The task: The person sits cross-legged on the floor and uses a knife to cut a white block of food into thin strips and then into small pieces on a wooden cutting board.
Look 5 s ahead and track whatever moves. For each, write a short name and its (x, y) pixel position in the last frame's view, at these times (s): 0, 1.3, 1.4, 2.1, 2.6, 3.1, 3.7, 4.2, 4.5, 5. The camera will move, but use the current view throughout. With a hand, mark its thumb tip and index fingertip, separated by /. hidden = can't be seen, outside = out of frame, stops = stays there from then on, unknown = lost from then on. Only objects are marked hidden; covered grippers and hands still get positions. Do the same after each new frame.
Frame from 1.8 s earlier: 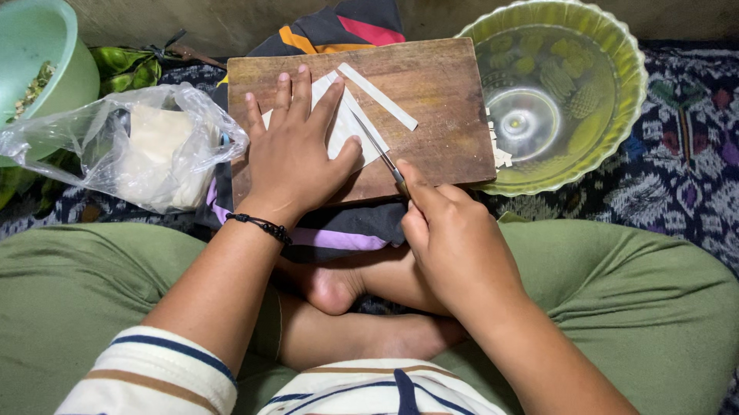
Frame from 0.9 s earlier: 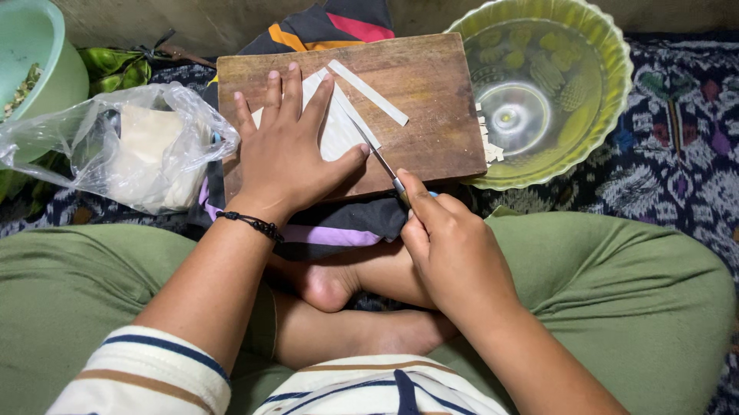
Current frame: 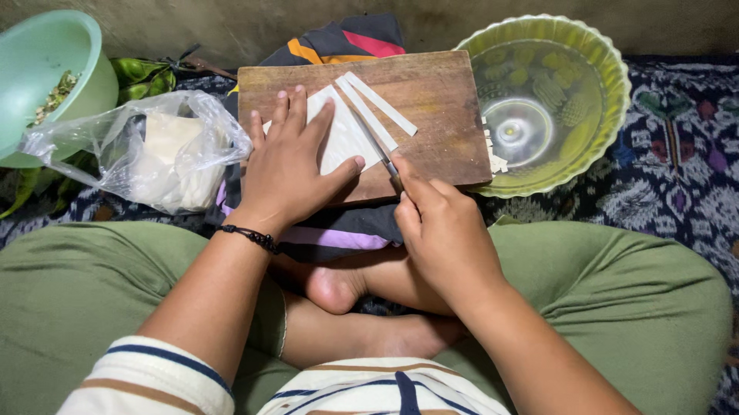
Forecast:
knife with wooden handle: (382, 156) (357, 129) (357, 130) (357, 130) (366, 147) (370, 156) (378, 169) (384, 174) (380, 166) (358, 143)
left hand: (360, 165)/(326, 99) (340, 142)/(318, 86) (340, 142)/(318, 84) (349, 149)/(317, 82) (347, 150)/(318, 85) (349, 145)/(331, 91) (352, 152)/(327, 89) (360, 159)/(328, 86) (355, 152)/(326, 88) (337, 142)/(312, 96)
right hand: (403, 200)/(394, 153) (374, 170)/(364, 130) (375, 170)/(364, 130) (374, 169)/(363, 129) (384, 184)/(375, 142) (387, 197)/(378, 154) (400, 217)/(390, 170) (401, 221)/(392, 175) (397, 210)/(388, 166) (374, 183)/(363, 140)

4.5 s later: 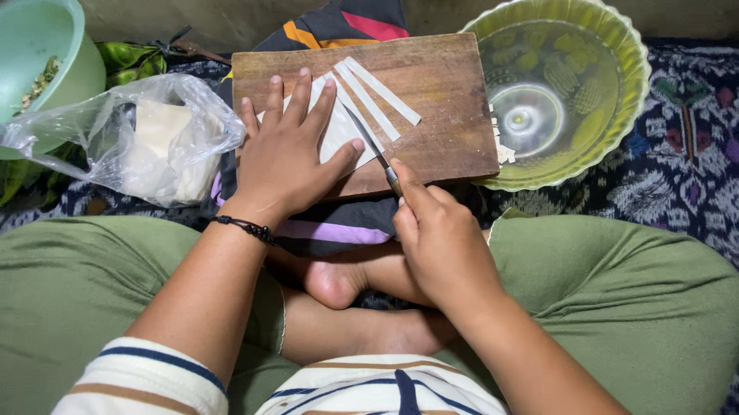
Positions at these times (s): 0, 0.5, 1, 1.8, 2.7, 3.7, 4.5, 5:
knife with wooden handle: (383, 163) (362, 139) (351, 130) (359, 143) (379, 178) (377, 161) (334, 136) (337, 139)
flat white block of food: (333, 127) (333, 127) (333, 127) (333, 127) (333, 127) (326, 140) (307, 140) (307, 140)
left hand: (358, 147)/(328, 81) (339, 137)/(314, 89) (338, 140)/(311, 84) (338, 140)/(318, 83) (339, 141)/(318, 85) (320, 134)/(301, 89) (308, 138)/(292, 83) (316, 150)/(293, 88)
right hand: (401, 208)/(392, 162) (378, 179)/(367, 136) (369, 173)/(358, 129) (376, 186)/(367, 144) (397, 228)/(389, 176) (397, 210)/(387, 163) (354, 181)/(343, 134) (356, 179)/(345, 136)

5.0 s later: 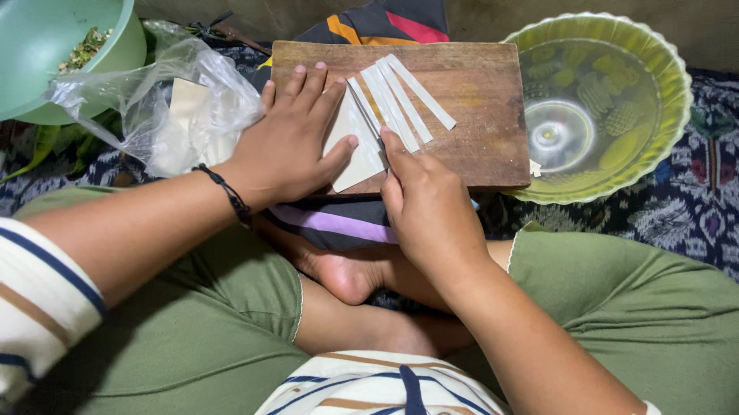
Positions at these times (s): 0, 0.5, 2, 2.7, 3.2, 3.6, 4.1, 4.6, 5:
knife with wooden handle: (375, 134) (373, 131) (392, 167) (395, 168) (340, 139) (273, 138) (274, 151) (252, 159) (252, 176)
left hand: (351, 144)/(334, 80) (362, 143)/(335, 77) (358, 134)/(348, 78) (368, 139)/(347, 73) (358, 133)/(346, 76) stops
right hand: (390, 176)/(384, 131) (389, 177)/(384, 132) (407, 212)/(405, 167) (406, 222)/(406, 173) (346, 195)/(363, 181) (241, 214)/(297, 184) (237, 256)/(289, 176) (265, 219)/(242, 195) (270, 232)/(245, 198)

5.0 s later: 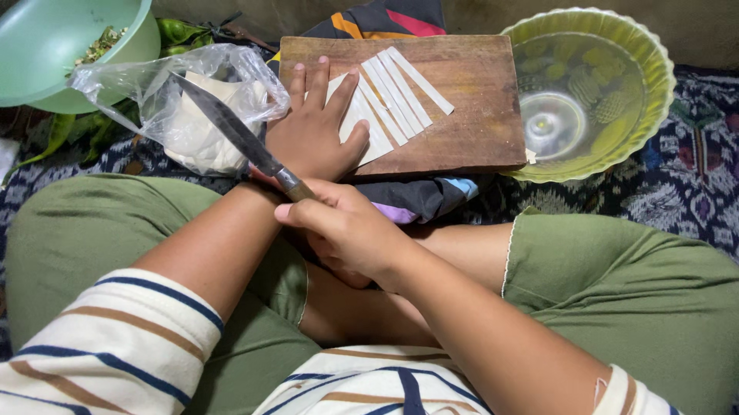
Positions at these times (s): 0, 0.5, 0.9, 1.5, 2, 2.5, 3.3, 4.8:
knife with wooden handle: (267, 161) (321, 124) (341, 118) (392, 118) (386, 123) (399, 124) (412, 134) (394, 109)
bunch of thin white food strips: (402, 91) (402, 91) (402, 91) (402, 91) (402, 91) (402, 91) (420, 89) (421, 79)
left hand: (359, 131)/(350, 74) (369, 129)/(357, 65) (366, 129)/(353, 76) (356, 134)/(328, 85) (339, 124)/(297, 81) (339, 134)/(300, 86) (339, 148)/(314, 88) (376, 121)/(359, 63)
right hand: (284, 213)/(259, 184) (327, 166)/(325, 127) (334, 165)/(332, 163) (391, 151)/(384, 138) (397, 155)/(391, 139) (406, 148)/(405, 133) (429, 162)/(429, 138) (407, 139)/(403, 104)

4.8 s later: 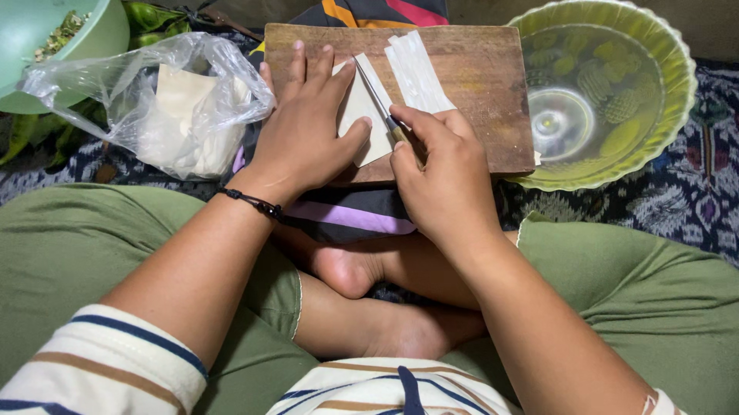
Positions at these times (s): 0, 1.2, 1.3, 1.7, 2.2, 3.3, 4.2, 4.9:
knife with wooden handle: (386, 113) (390, 123) (392, 127) (393, 132) (402, 152) (402, 154) (394, 129) (376, 116)
left hand: (366, 125)/(347, 61) (369, 128)/(345, 62) (367, 127)/(346, 61) (373, 127)/(354, 61) (371, 129)/(352, 64) (371, 132)/(350, 67) (349, 119)/(326, 66) (354, 123)/(342, 67)
right hand: (400, 146)/(395, 108) (406, 150)/(398, 118) (410, 155)/(400, 123) (412, 164)/(402, 130) (420, 184)/(410, 146) (417, 191)/(408, 152) (409, 162)/(400, 126) (390, 150)/(382, 115)

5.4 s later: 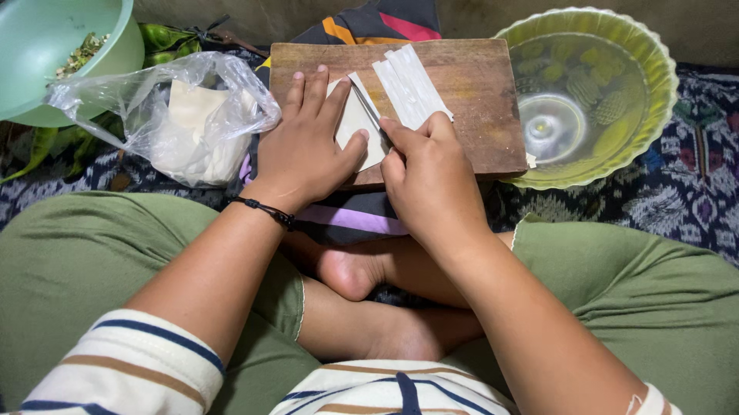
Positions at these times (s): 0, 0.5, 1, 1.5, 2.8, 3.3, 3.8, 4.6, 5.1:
knife with wooden handle: (376, 120) (382, 134) (391, 147) (395, 155) (387, 133) (371, 121) (373, 120) (370, 123) (374, 137)
left hand: (363, 137)/(343, 79) (355, 122)/(352, 74) (357, 125)/(352, 75) (358, 125)/(351, 73) (347, 130)/(326, 76) (348, 130)/(333, 71) (349, 129)/(334, 71) (363, 150)/(331, 74) (359, 140)/(344, 78)
right hand: (391, 153)/(384, 122) (399, 168)/(391, 133) (409, 184)/(399, 149) (409, 197)/(403, 155) (402, 175)/(392, 135) (386, 160)/(377, 124) (391, 158)/(380, 119) (386, 158)/(379, 123) (392, 174)/(382, 139)

